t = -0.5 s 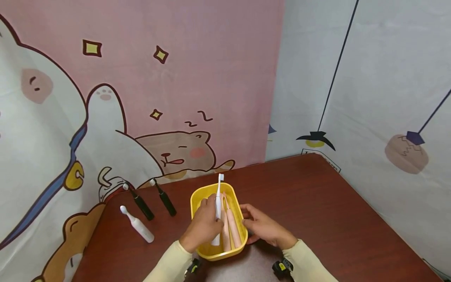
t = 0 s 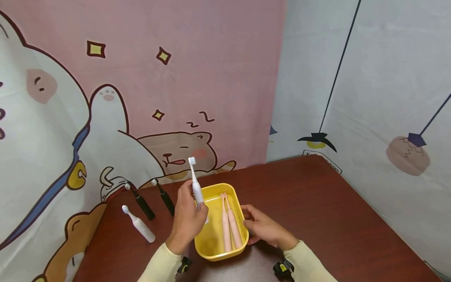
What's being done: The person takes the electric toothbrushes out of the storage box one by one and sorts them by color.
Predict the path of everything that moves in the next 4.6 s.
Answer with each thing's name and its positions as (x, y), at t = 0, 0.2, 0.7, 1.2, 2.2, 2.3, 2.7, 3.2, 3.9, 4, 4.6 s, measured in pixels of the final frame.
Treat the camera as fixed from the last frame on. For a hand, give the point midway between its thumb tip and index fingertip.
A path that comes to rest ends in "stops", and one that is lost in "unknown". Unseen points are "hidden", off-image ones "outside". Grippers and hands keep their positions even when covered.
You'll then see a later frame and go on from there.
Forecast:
white electric toothbrush: (198, 194) (185, 193) (164, 205) (162, 212) (165, 214) stops
left hand: (203, 193) (190, 195) (168, 208) (166, 214) (168, 217) (168, 216) (168, 217) (170, 218) (172, 222) (175, 224) (206, 215)

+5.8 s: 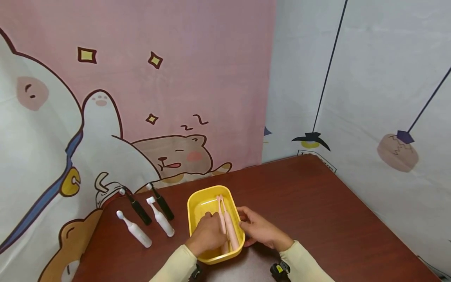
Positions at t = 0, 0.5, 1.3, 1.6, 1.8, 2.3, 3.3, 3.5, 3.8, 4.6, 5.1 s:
pink electric toothbrush: (223, 226) (222, 226) (220, 228) (219, 226) (218, 221) (207, 216) (170, 224) (162, 226) (145, 233) (131, 241) (130, 247)
left hand: (227, 232) (225, 230) (223, 232) (224, 229) (223, 223) (213, 218) (174, 228) (168, 233) (152, 240) (137, 246) (136, 252)

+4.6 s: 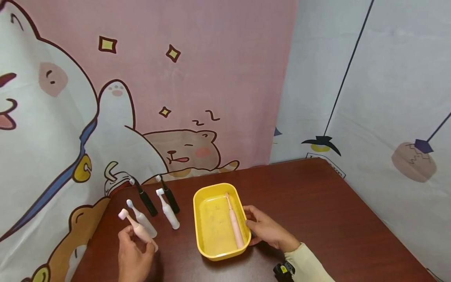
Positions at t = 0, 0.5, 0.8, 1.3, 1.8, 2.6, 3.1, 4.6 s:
pink electric toothbrush: (140, 231) (138, 237) (139, 240) (139, 242) stops
left hand: (145, 237) (143, 243) (144, 245) (144, 247) (145, 248) (140, 256) (153, 248) (230, 216)

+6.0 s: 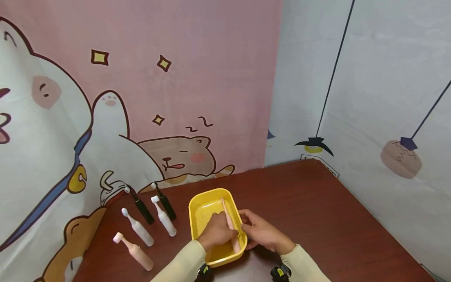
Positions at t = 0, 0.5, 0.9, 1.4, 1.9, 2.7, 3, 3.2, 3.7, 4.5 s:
pink electric toothbrush: (230, 226) (230, 225) (229, 224) (229, 222) (225, 216) (206, 208) (192, 211) (181, 212) (170, 222) (162, 231)
left hand: (240, 232) (237, 232) (235, 229) (234, 225) (231, 217) (211, 211) (198, 214) (187, 215) (178, 224) (171, 233)

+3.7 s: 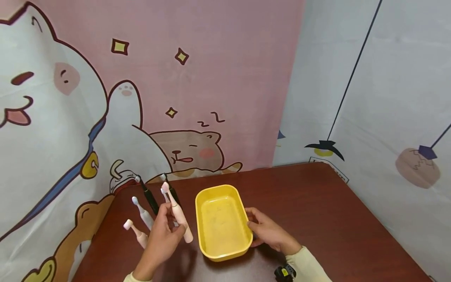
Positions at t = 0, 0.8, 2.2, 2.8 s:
pink electric toothbrush: (178, 214) (169, 223) (172, 229) (173, 228)
left hand: (186, 217) (179, 226) (181, 233) (181, 234)

